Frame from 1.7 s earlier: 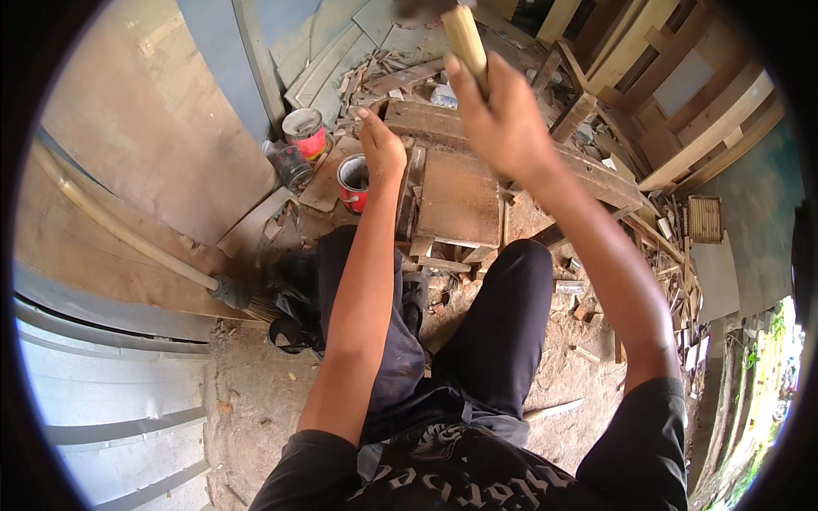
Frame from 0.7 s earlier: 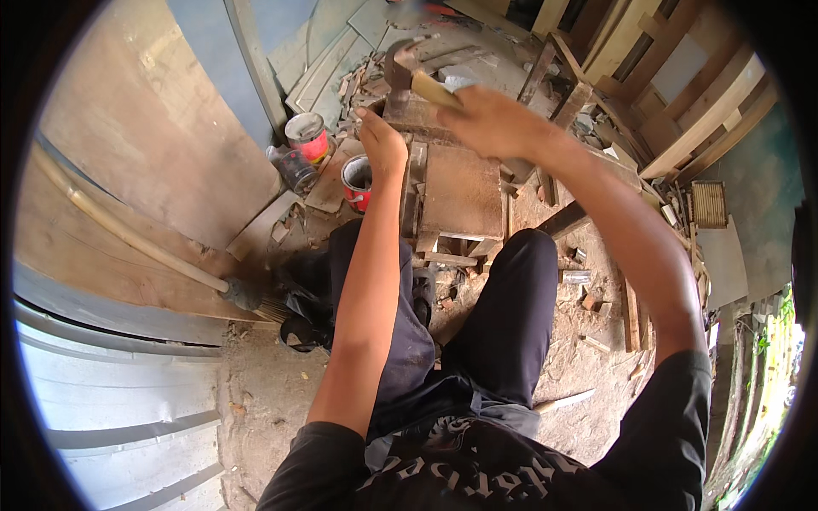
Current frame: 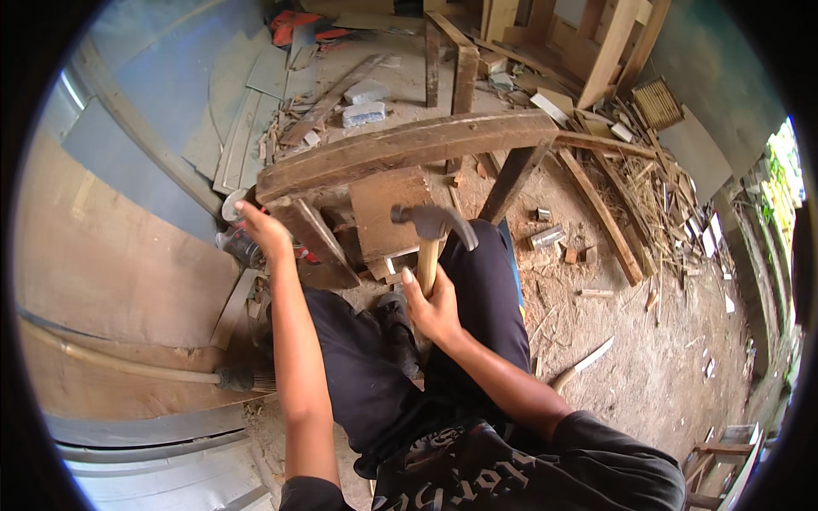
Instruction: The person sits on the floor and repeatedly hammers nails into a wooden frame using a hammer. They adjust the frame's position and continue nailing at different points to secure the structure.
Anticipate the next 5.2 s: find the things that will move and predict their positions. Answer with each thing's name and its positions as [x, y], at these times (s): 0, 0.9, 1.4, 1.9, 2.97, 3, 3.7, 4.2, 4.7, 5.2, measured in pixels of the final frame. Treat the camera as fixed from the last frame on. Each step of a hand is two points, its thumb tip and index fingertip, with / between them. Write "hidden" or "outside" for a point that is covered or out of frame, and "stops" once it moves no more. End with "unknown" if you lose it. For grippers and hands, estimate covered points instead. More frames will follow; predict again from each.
claw hammer with wooden handle: [428, 253] [527, 260] hidden hidden [542, 281] stops
U-shaped wooden frame: [406, 143] [399, 119] [399, 123] [403, 139] [279, 177] [282, 178] [372, 34] [395, 84] [404, 152] [408, 147]
left hand: [241, 201]/[254, 196] [303, 163]/[272, 141] [304, 179]/[252, 167] [326, 232]/[307, 230] [281, 160]/[269, 163] [274, 146]/[267, 155] [256, 144]/[256, 160] [258, 203]/[264, 198] [282, 240]/[283, 234] [293, 235]/[289, 229]
right hand: [407, 273]/[415, 278] [522, 272]/[524, 278] [525, 273]/[547, 258] [495, 194]/[507, 192] [513, 157]/[520, 155] [520, 145]/[526, 143] [527, 137]/[530, 139] [509, 167]/[511, 161] [497, 209]/[505, 201] [490, 216]/[510, 198]

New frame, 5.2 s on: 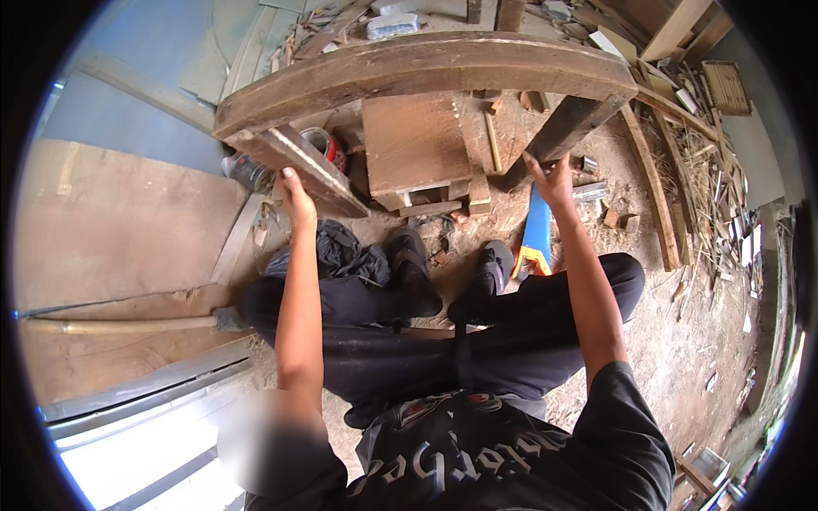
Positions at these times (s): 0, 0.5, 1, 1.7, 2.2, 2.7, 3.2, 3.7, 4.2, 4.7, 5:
U-shaped wooden frame: [428, 64] [426, 78] [423, 76] [425, 80] [434, 66] [435, 74] [427, 57] [420, 54] [418, 60] [415, 42] [415, 42]
left hand: [284, 169]/[283, 159] [296, 181]/[291, 172] [321, 176]/[306, 172] [330, 179]/[307, 168] [331, 170]/[312, 165] [337, 177]/[316, 173] [334, 177]/[318, 175] [326, 166]/[311, 164] [335, 167]/[312, 164] [325, 185]/[298, 180] [325, 254]/[318, 258]
right hand: [526, 157]/[552, 139] [528, 165]/[552, 150] [531, 170]/[549, 154] [522, 178]/[544, 162] [531, 178]/[551, 163] [529, 177]/[555, 162] [533, 166]/[548, 157] [525, 154]/[538, 147] [520, 158]/[550, 142] [548, 158]/[591, 157] [479, 203]/[489, 187]

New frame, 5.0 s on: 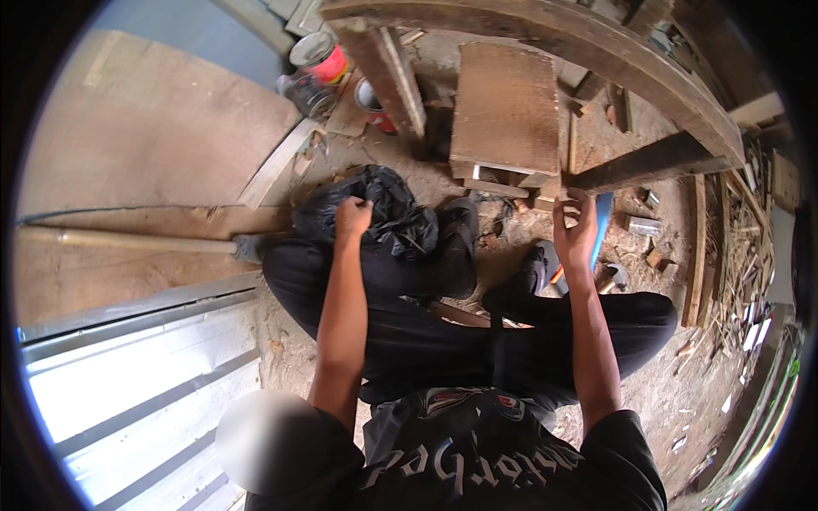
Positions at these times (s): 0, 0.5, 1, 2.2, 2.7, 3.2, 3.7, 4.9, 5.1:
claw hammer with wooden handle: [607, 280] [607, 280] [607, 280] hidden hidden [592, 286] [606, 285] [622, 293] [616, 295]
metal nail: hidden hidden hidden hidden [640, 263] [664, 258] hidden [735, 133] [724, 124]
left hand: [372, 202]/[362, 204] [378, 220]/[374, 219] [376, 217]/[372, 214] [592, 251]/[595, 243] [647, 254]/[652, 234] [670, 251]/[677, 221] unknown
right hand: [556, 204]/[570, 191] [493, 210]/[502, 187] [505, 229]/[517, 209] [666, 303]/[662, 295] [585, 331]/[586, 334] [576, 286]/[580, 297] [598, 280]/[598, 293] [610, 288]/[601, 298] [606, 289]/[598, 300]

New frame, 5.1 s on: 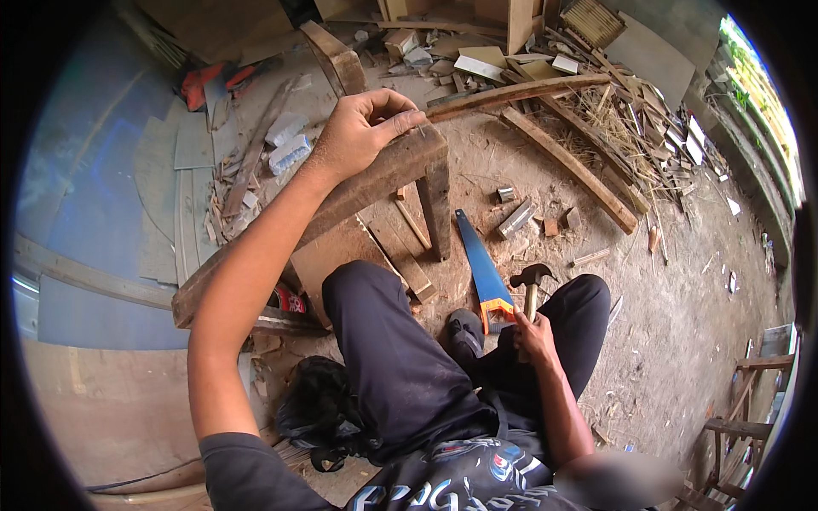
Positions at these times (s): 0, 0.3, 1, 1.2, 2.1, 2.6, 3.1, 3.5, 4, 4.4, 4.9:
claw hammer with wooden handle: [530, 300] [532, 303] [533, 287] [544, 250] [494, 109] [491, 107] [495, 92] [486, 108] [493, 94] [482, 105] [476, 107]
left hand: [418, 118]/[417, 116] [429, 122]/[427, 120] [431, 134]/[431, 128] [434, 139]/[433, 132] [436, 141]/[431, 133] [434, 141]/[431, 134] [435, 142]/[431, 133] [436, 143]/[429, 134] [438, 157]/[438, 129] [429, 165]/[436, 123] [427, 164]/[431, 127]
right hand: [515, 308]/[518, 320] [517, 309]/[521, 320] [518, 301]/[521, 316] [527, 270]/[531, 279] [494, 154]/[511, 150] [494, 151]/[507, 136] [497, 139]/[509, 125] [493, 145]/[509, 133] [495, 141]/[517, 134] [493, 150]/[516, 154] [485, 126]/[508, 132]

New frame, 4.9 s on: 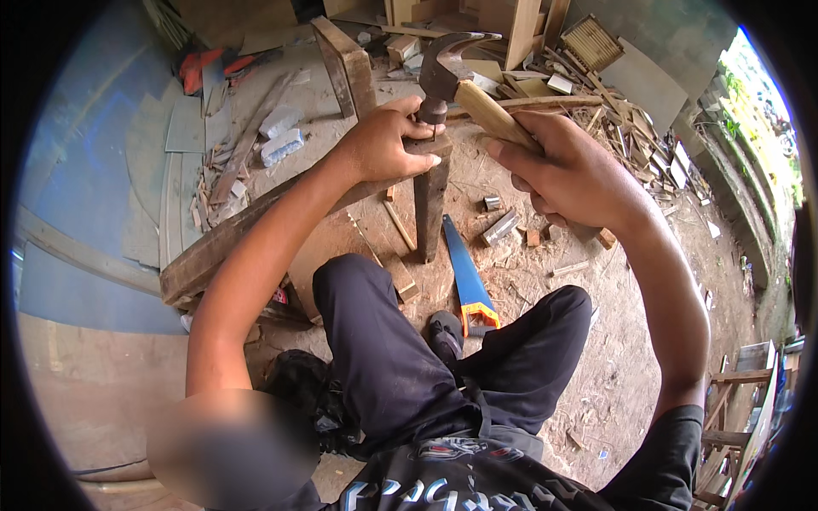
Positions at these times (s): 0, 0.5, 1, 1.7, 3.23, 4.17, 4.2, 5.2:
claw hammer with wooden handle: [491, 115] [493, 96] [488, 119] [492, 115] [495, 122] [498, 117] [503, 104] [498, 125]
left hand: [431, 164]/[439, 130] [434, 165]/[442, 131] [441, 170]/[415, 137] stops
right hand: [499, 132]/[515, 139] [491, 141]/[510, 139] [490, 149]/[504, 145] [491, 143]/[508, 145] [497, 150]/[517, 159] [505, 159]/[523, 172] [507, 147]/[524, 162] [495, 167]/[517, 175]

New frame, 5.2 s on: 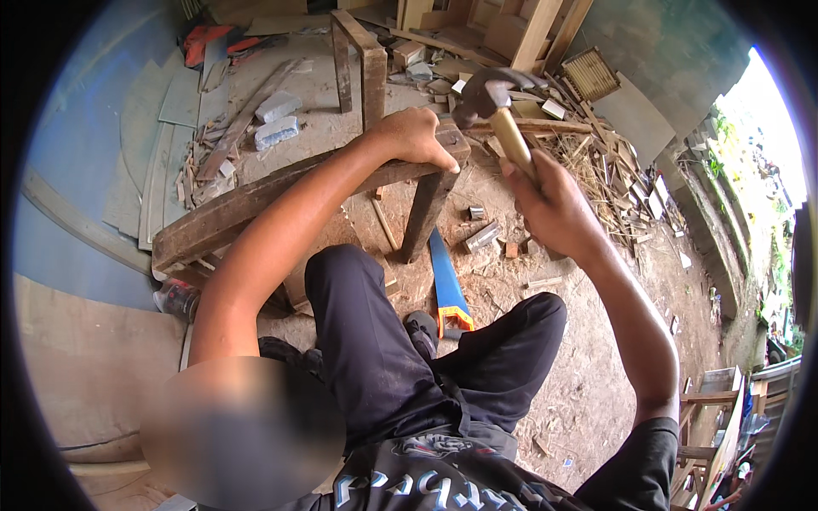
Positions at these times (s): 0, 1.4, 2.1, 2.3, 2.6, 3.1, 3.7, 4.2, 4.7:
claw hammer with wooden handle: [510, 138] [503, 123] [508, 161] [490, 285] [431, 329] [355, 347] [362, 350] [366, 348] [352, 350]
left hand: [447, 171]/[423, 144] [427, 68]/[431, 106] [422, 62]/[425, 69] [403, 144]/[412, 133] [342, 337]/[345, 334] [272, 382]/[264, 380] [293, 380]/[288, 381] [295, 381]/[289, 378] [273, 378]/[270, 378]
right hand: [504, 174]/[519, 184] [502, 147]/[520, 179] [495, 189]/[488, 205] [468, 288]/[466, 292] [419, 337]/[423, 344] [353, 360]/[360, 363] [361, 362]/[368, 364] [366, 366]/[374, 365] [348, 364]/[355, 366]

